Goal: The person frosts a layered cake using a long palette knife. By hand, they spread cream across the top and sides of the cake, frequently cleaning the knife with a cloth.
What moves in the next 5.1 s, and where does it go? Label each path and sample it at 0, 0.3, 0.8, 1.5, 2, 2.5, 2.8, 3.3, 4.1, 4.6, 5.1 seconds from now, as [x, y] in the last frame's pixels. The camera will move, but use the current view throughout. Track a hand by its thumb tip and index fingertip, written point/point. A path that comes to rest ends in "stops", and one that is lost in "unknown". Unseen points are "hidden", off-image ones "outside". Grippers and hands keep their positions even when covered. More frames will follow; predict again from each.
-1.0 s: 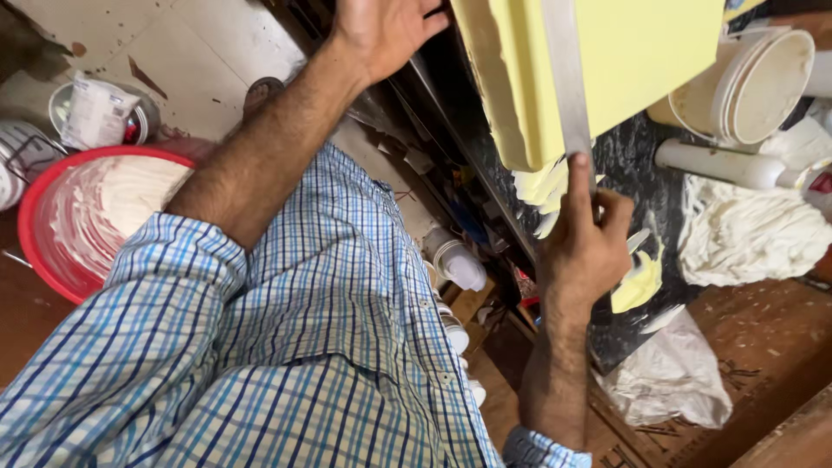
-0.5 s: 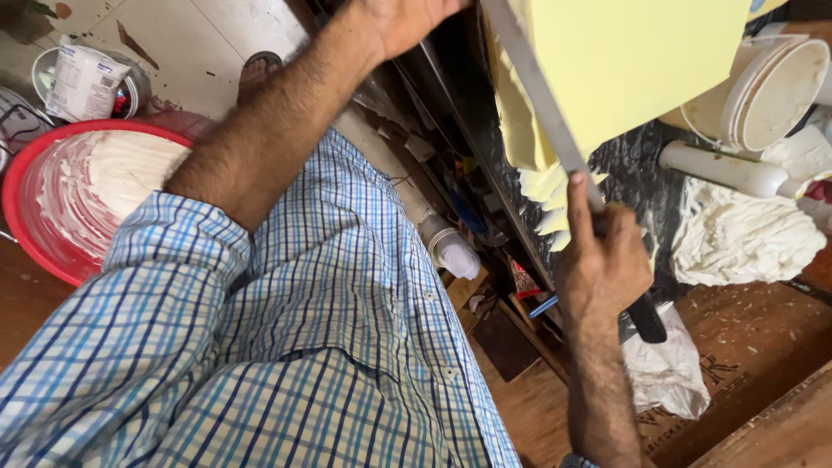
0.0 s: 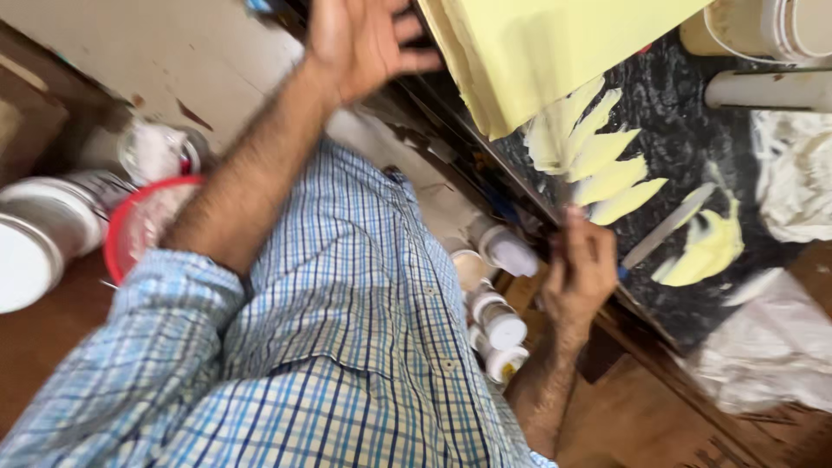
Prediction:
long knife with black handle: [562, 182] [632, 196] [531, 153] [634, 237] [639, 196] [642, 189] [646, 192] [648, 234] [668, 300] [678, 289] [662, 243]
palette knife with blue handle: [660, 234] [660, 234] [660, 234] [660, 234] [643, 237] [680, 297] [686, 315] [690, 307] [687, 243] [595, 191] [547, 182]
left hand: outside outside outside [547, 272]/[537, 269] [569, 257]/[554, 257] [561, 251]/[547, 251] [557, 252]/[546, 250] [566, 275]/[555, 267] [560, 306]/[549, 290] [554, 299]/[539, 278] [567, 273]/[561, 251]
right hand: [565, 235]/[574, 203] [582, 235]/[622, 214] [500, 193]/[530, 174] [616, 265]/[637, 252] [595, 279]/[619, 272] [653, 317]/[668, 312] [663, 335]/[655, 329] [648, 325]/[661, 322] [667, 267]/[686, 264] [563, 234]/[583, 229] [538, 232]/[533, 218]

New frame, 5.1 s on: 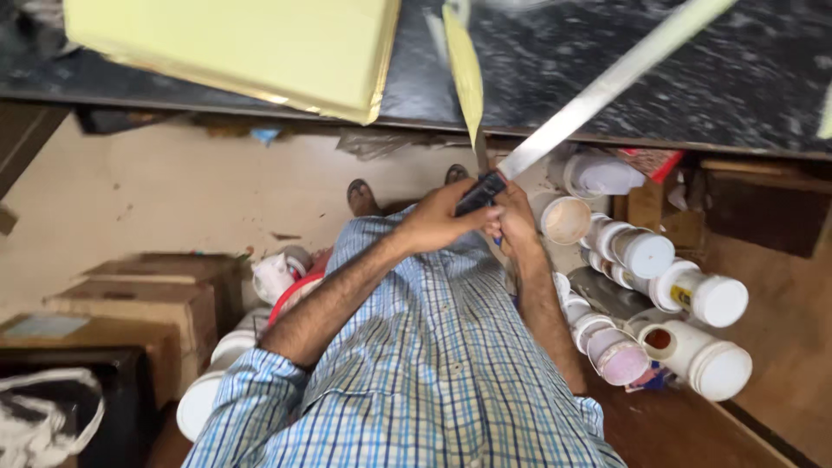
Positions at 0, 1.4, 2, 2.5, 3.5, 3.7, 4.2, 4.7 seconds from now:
long knife with black handle: [585, 107] [545, 113] [452, 77] [537, 110] [651, 187] [649, 189] [615, 134] [504, 56]
palette knife with blue handle: [474, 124] [550, 114] [740, 112] [754, 122] [488, 80] [603, 101] [479, 142] [665, 90]
left hand: [494, 215]/[490, 193] [482, 177]/[469, 187] [394, 200]/[391, 212] [443, 214]/[444, 204] [490, 248]/[484, 230] [483, 249]/[480, 223] [493, 245]/[473, 232] [481, 190]/[471, 179]
right hand: [500, 177]/[493, 165] [560, 191]/[566, 164] [715, 174]/[733, 152] [693, 176]/[680, 169] [504, 146]/[518, 116] [589, 167]/[596, 146] [520, 208]/[525, 172] [548, 153]/[541, 135]

